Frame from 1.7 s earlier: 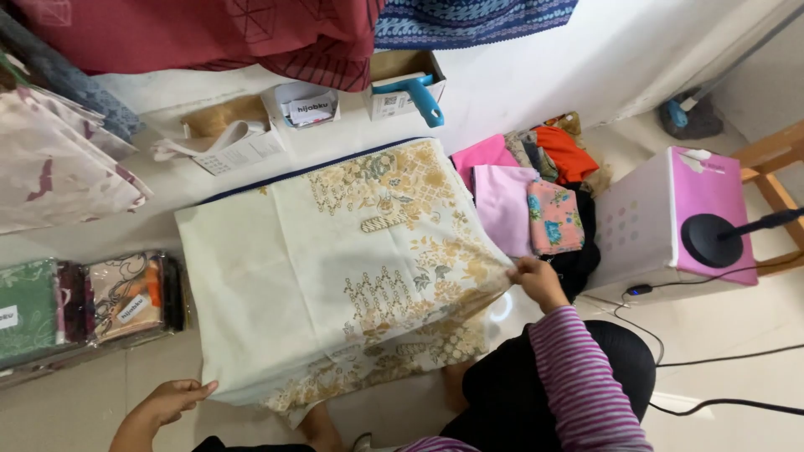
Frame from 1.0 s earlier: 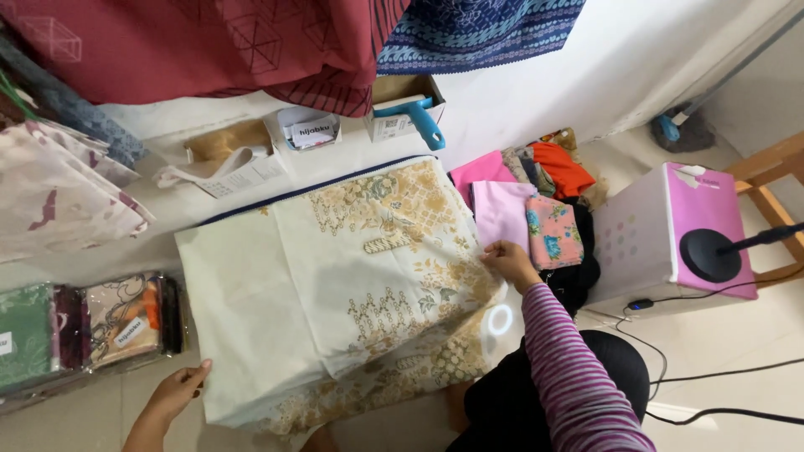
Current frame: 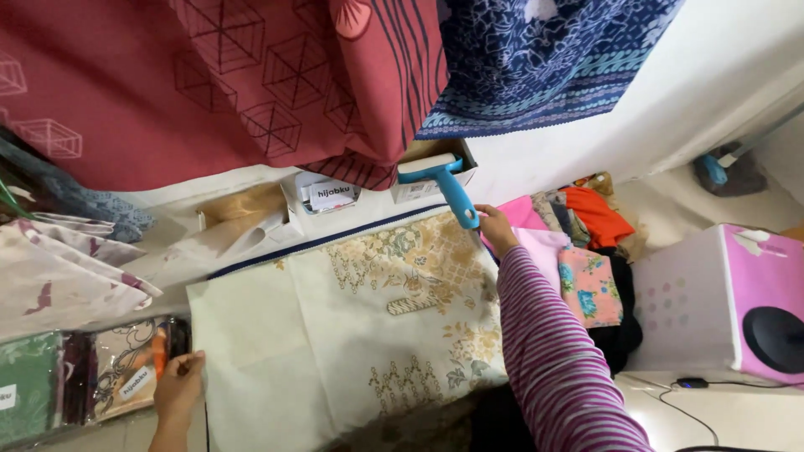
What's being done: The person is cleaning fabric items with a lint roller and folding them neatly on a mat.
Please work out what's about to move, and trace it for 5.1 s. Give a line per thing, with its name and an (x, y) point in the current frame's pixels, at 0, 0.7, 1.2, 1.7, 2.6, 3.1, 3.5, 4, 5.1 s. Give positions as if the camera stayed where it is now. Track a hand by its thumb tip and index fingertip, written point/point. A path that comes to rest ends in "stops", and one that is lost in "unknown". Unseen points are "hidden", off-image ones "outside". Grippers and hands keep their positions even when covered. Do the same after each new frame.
cream and gold floral scarf: (352, 336) (356, 348) (370, 341) stops
blue lint roller: (447, 185) (447, 185) (447, 185) (447, 185) (288, 413) (523, 297) (313, 343) (514, 259) (514, 228)
left hand: (199, 354)/(196, 364) (252, 337)/(240, 317) (279, 340)/(264, 310) (171, 369)/(136, 357) (255, 446)/(235, 406) (251, 444)/(231, 408) (263, 361)/(255, 336) (260, 368)/(249, 342) (261, 367)/(246, 340)
right hand: (473, 217)/(470, 208) (411, 257)/(408, 248) (453, 276)/(455, 280) (473, 185)/(485, 165) (310, 411)/(295, 411) (548, 288)/(519, 293) (335, 337)/(318, 338) (524, 256)/(508, 254) (543, 233)/(523, 219)

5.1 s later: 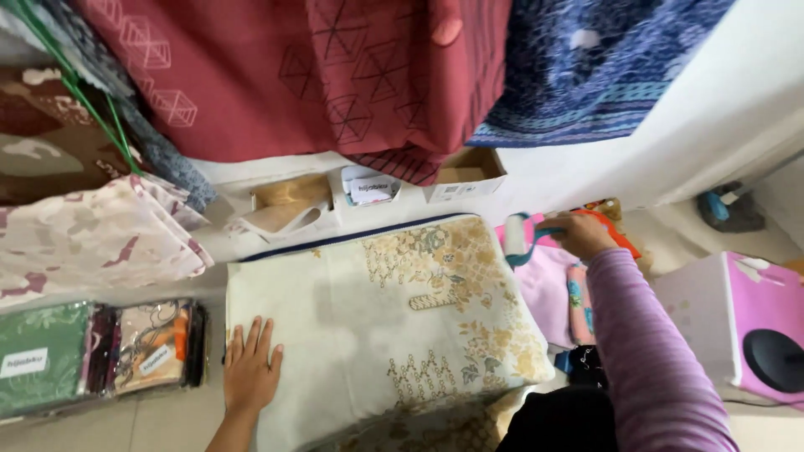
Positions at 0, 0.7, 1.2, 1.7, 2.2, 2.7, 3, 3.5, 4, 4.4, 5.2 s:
cream and gold floral scarf: (383, 333) (383, 333) (383, 333) (402, 339) (406, 341) (402, 339) (399, 333) (405, 338) (403, 320) (399, 321) (390, 318)
blue lint roller: (528, 236) (501, 181) stops
left hand: (282, 347)/(268, 320) (284, 343)/(268, 315) (251, 434)/(253, 440) outside outside (274, 451)/(266, 450) outside outside/(246, 448) (223, 275)/(207, 273) (255, 278)/(239, 271) (265, 401)/(244, 387)
right hand: (556, 240)/(538, 226) (505, 167)/(502, 152) (564, 340)/(556, 322) (562, 370)/(561, 367) (563, 377)/(562, 364) (567, 374)/(570, 372) (561, 385)/(550, 375) (593, 357)/(577, 353) (525, 206)/(529, 201) (500, 222)/(507, 221) (545, 302)/(545, 283)

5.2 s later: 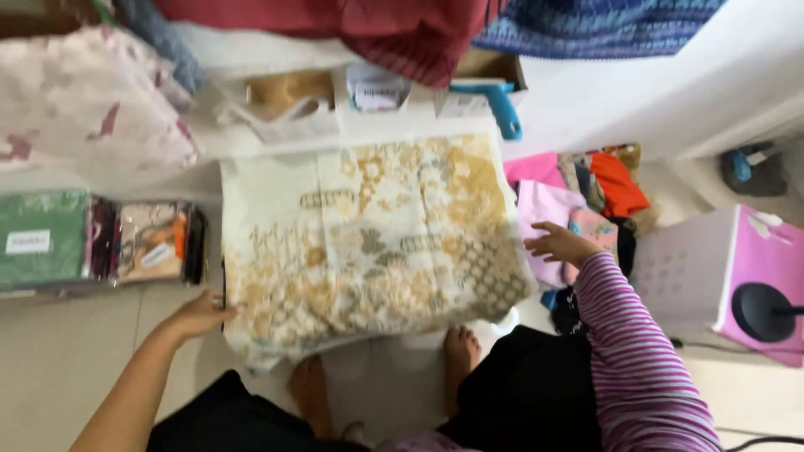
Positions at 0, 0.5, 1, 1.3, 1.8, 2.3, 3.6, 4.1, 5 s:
blue lint roller: (498, 102) (498, 102) (498, 102) (498, 102) (498, 102) (498, 102) (498, 102) (498, 102) (472, 83)
left hand: (238, 309)/(220, 295) (249, 338)/(242, 339) (251, 341)/(238, 346) (238, 342)/(226, 353) (237, 341)/(234, 348) (242, 342)/(228, 354) (245, 340)/(238, 344) (245, 341)/(234, 346) (238, 288)/(231, 289)
right hand: (528, 242)/(532, 225) (531, 289)/(533, 275) (527, 298)/(530, 295) (518, 312)/(514, 300) (526, 313)/(528, 317) (529, 297)/(530, 299) (535, 292)/(539, 293) (531, 300)/(537, 290) (468, 96)/(494, 85)

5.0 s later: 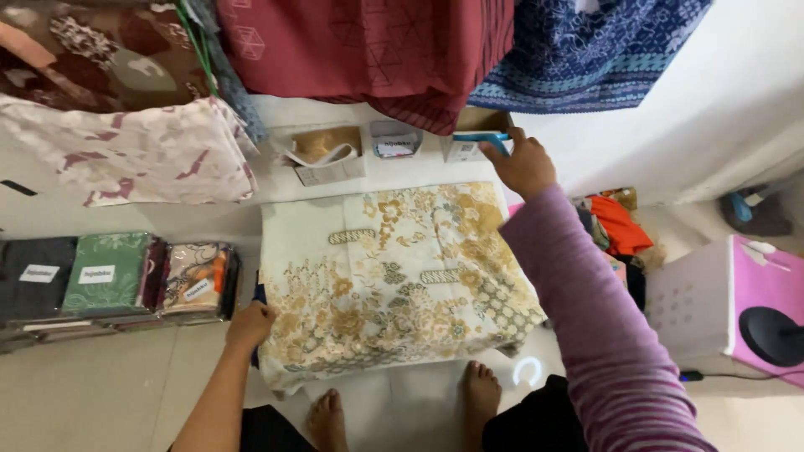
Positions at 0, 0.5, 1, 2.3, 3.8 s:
blue lint roller: (491, 141) (519, 189) (353, 287) (537, 220) (524, 121)
left hand: (273, 311)/(266, 313) (284, 286)/(282, 267) (289, 290)/(285, 268) (313, 268)/(309, 248) (347, 264)/(346, 241)
right hand: (488, 149)/(509, 142) (521, 221)/(528, 202) (391, 274)/(362, 275) (555, 204)/(534, 209) (557, 143)/(550, 125)

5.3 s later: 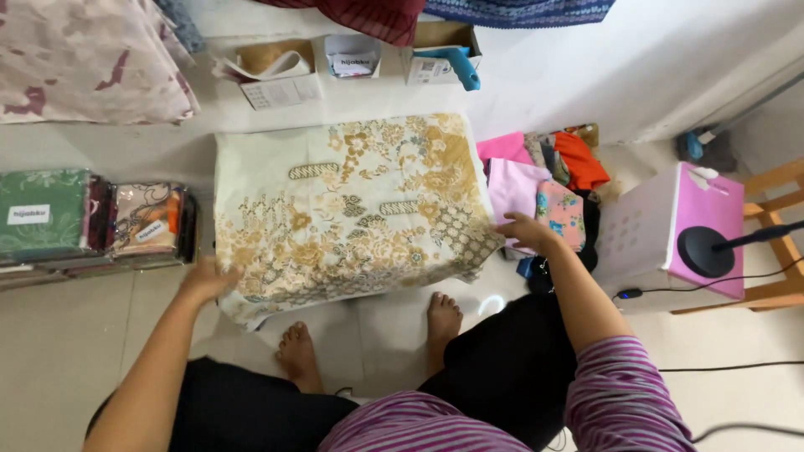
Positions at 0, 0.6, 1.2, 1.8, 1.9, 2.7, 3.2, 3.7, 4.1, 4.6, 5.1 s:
cream and gold floral scarf: (349, 211) (350, 221) (352, 185) (345, 172) (344, 170) (345, 160) stops
blue lint roller: (457, 62) (457, 62) (457, 62) (457, 62) (457, 62) (457, 62) (445, 45) (471, 88) (252, 190) (453, 166) (378, 174)
navy blue cloth: (362, 261) (362, 261) (362, 261) (362, 261) (362, 261) (363, 253) (358, 240) stops
left hand: (246, 267)/(224, 261) (232, 289)/(219, 292) (203, 181)/(191, 185) (218, 187)/(192, 175) (215, 196)/(189, 182) (249, 292)/(237, 295) (220, 201)/(197, 197) (227, 209)/(220, 216) (230, 176)/(226, 157) (234, 200)/(230, 182) (272, 185)/(266, 164)
right hand: (496, 228)/(507, 216) (494, 250)/(499, 252) (498, 155)/(498, 157) (472, 161)/(485, 159) (467, 166)/(486, 159) (479, 251)/(476, 250) (452, 58)/(479, 52) (485, 130)/(489, 106) (285, 182)/(259, 181) (481, 166)/(464, 160) (406, 173)/(387, 163)

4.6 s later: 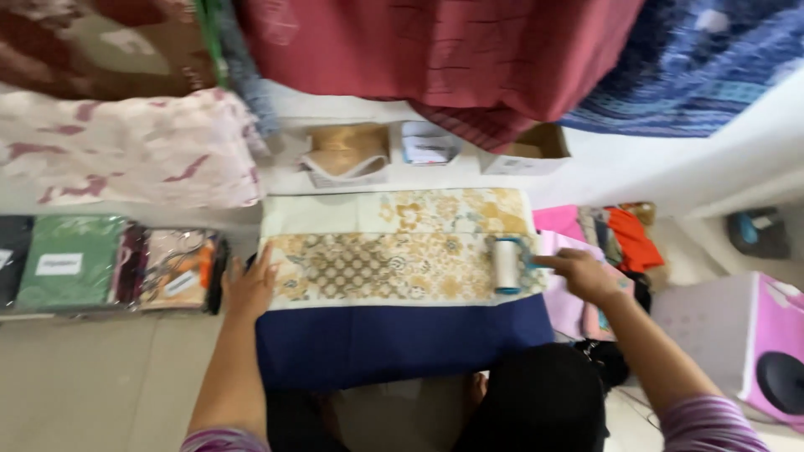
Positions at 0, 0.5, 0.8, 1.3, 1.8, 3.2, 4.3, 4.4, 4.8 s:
blue lint roller: (516, 264) (434, 264) (538, 274) (545, 288) (564, 146) (541, 177) stops
left hand: (274, 268)/(271, 246) (317, 261)/(313, 236) (324, 268)/(314, 244) (325, 266)/(315, 241) (324, 271)/(314, 242) (243, 265)/(245, 269) (265, 243)/(256, 241) (269, 241)/(260, 240) (267, 233)/(260, 230)
right hand: (549, 269)/(530, 261) (465, 267)/(447, 256) (575, 284)/(554, 272) (585, 300)/(569, 287) (605, 186)/(603, 154) (549, 270)/(539, 260) (520, 248)/(521, 240) (516, 243)/(520, 239) (522, 236)/(527, 235)

